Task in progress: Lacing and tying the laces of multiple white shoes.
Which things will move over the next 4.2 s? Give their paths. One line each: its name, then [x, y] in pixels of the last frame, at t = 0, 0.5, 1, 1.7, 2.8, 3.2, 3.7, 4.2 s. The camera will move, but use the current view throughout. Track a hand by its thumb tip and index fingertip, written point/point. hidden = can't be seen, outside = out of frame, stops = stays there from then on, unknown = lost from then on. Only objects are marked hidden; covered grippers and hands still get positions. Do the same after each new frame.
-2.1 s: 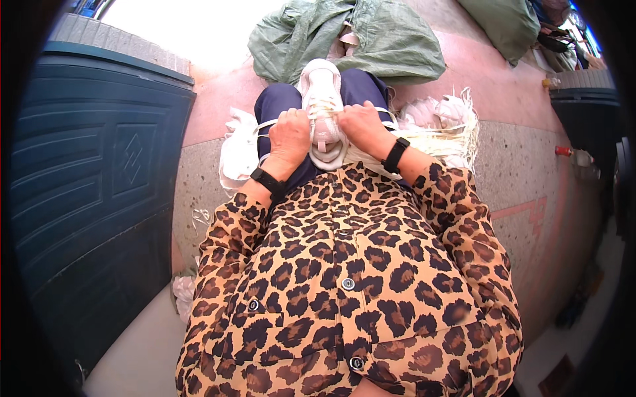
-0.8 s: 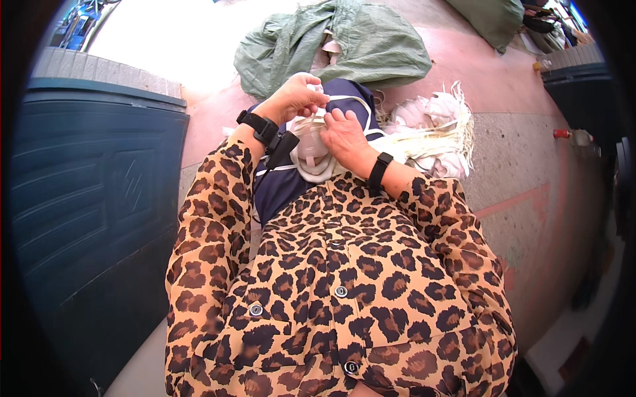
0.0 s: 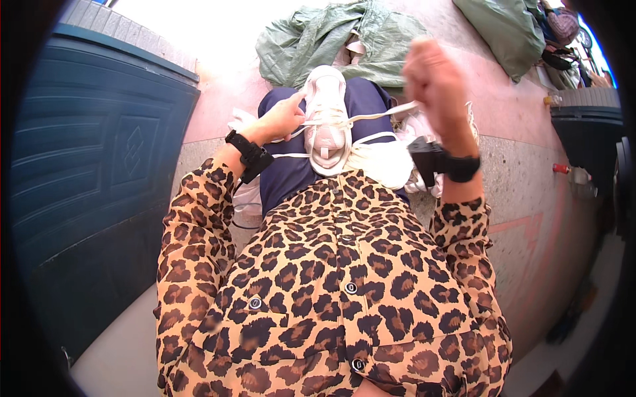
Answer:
white and pink shoe upper: [327, 119] [322, 116] [309, 116] [309, 116] [325, 121] stops
white shoelace: [350, 119] [327, 119] [321, 116] [363, 74] [324, 125] [325, 123] stops
left hand: [303, 118]/[305, 94] [306, 115]/[301, 96] [301, 108]/[294, 95] [335, 119]/[343, 123] [297, 135]/[296, 136] [301, 129]/[298, 131] [312, 135]/[304, 137] [311, 138]/[310, 136]
right hand: [424, 53]/[409, 59] [323, 133]/[318, 132] [356, 96]/[355, 108] [447, 32]/[431, 43] [348, 137]/[348, 132] [348, 132]/[355, 133] [344, 136]/[354, 137] [352, 137]/[352, 134]

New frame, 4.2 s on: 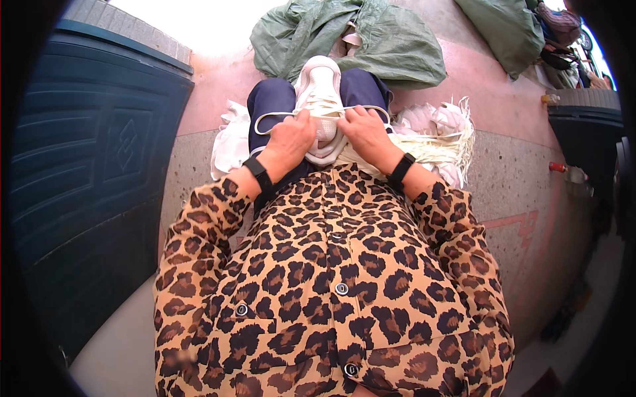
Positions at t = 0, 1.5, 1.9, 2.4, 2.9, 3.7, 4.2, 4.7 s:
white and pink shoe upper: [321, 109] [312, 100] [312, 100] [312, 100] [312, 100] hidden hidden hidden
white and pink shoe upper: [231, 144] [234, 145] [224, 151] [241, 93] [273, 95] [319, 92] [325, 93] [328, 92]
white shoelace: hidden [494, 44] [431, 119] [364, 113] [296, 112] [428, 133] [352, 132] [351, 117]
left hand: [304, 130]/[303, 128] [222, 159]/[214, 154] [198, 154]/[199, 157] [209, 114]/[208, 118] [228, 147]/[226, 141] [302, 127]/[302, 119] [318, 152]/[328, 135] [322, 148]/[339, 133]
right hand: [346, 129]/[347, 126] [538, 74]/[535, 65] [434, 95]/[424, 103] [216, 145]/[229, 126] [304, 116]/[300, 119] [425, 104]/[417, 105] [353, 118]/[343, 118] [355, 101]/[349, 113]

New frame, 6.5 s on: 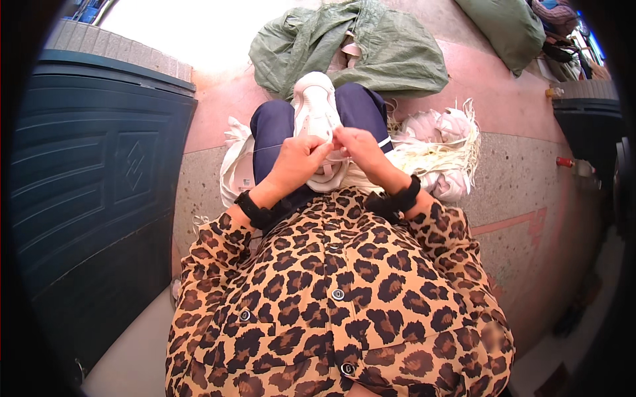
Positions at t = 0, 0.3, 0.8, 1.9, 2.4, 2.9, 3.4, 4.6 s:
white and pink shoe upper: [318, 124] [318, 124] [320, 135] stops
white shoelace: [333, 145] [348, 149] [324, 119] [322, 118] [325, 119] [325, 118] [325, 119] [317, 118]
left hand: [329, 143]/[326, 146] [322, 125]/[317, 123] [320, 120]/[312, 118] [318, 120]/[310, 118] [321, 121]/[311, 118] [321, 121]/[312, 118] [322, 120]/[313, 117] [316, 125]/[311, 117]
right hand: [332, 138]/[329, 145] [337, 108]/[331, 110] [332, 118]/[332, 118] [328, 122]/[330, 121] [332, 117]/[332, 117] [333, 118]/[333, 117] [334, 121]/[336, 121] [329, 118]/[322, 110]

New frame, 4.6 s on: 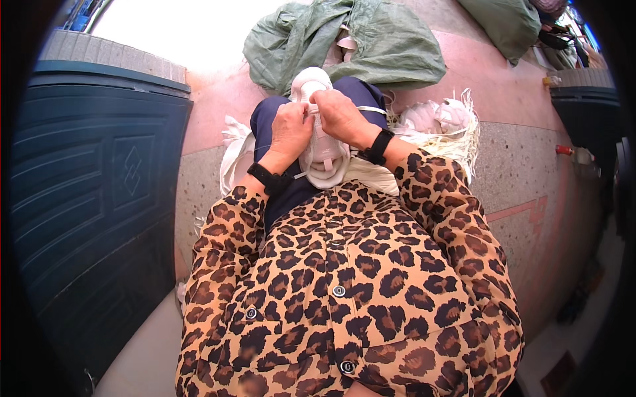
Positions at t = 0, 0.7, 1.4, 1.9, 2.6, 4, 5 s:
white shoelace: [313, 109] [315, 108] [316, 109] [316, 109] [312, 109] [310, 112] [326, 99]
left hand: [313, 116]/[307, 108] [90, 169]/[96, 171] [217, 123]/[219, 116] [296, 115]/[293, 116] [295, 110]/[291, 112] [300, 119]/[300, 114] [297, 119]/[299, 113]
right hand: [325, 108]/[317, 100] [451, 109]/[446, 104] [439, 93]/[433, 90] [339, 110]/[337, 110] [334, 111]/[336, 113] [332, 121]/[330, 116] [316, 123]/[317, 122]

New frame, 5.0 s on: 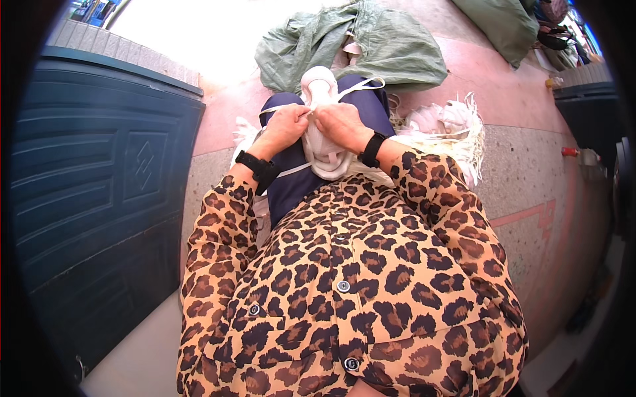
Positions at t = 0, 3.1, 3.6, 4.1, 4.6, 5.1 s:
white shoelace: [333, 98] hidden hidden [323, 106] stops
left hand: [305, 117]/[307, 112] [334, 89]/[341, 80] [328, 89]/[332, 86] [119, 151]/[118, 161] [267, 108]/[272, 117] [296, 122]/[297, 124]

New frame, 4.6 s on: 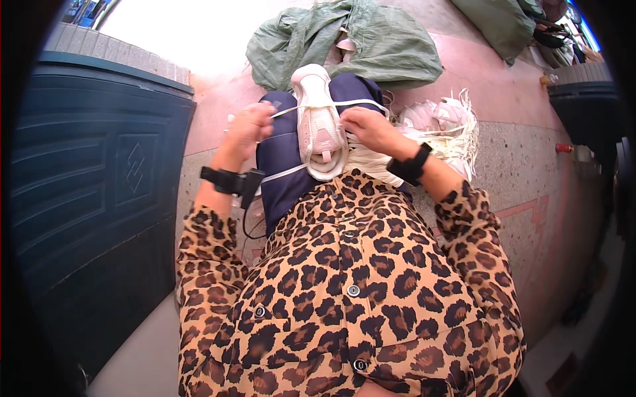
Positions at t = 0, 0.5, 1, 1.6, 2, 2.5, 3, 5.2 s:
white shoelace: [318, 106] [316, 105] [317, 105] [317, 106] [331, 100] [333, 85] [386, 90] [325, 103]
left hand: [262, 103]/[268, 112] [293, 118]/[294, 120] [304, 117]/[298, 121] [303, 126]/[299, 122] [320, 105]/[313, 100] [324, 87]/[319, 87] [306, 95]/[303, 89] [163, 86]/[164, 99]
right hand: [347, 123]/[344, 122] [339, 112]/[342, 115] [337, 111]/[337, 112] [339, 115]/[344, 113] [340, 112]/[337, 110] [331, 109]/[330, 108] [558, 50]/[549, 49] [576, 51]/[570, 44]

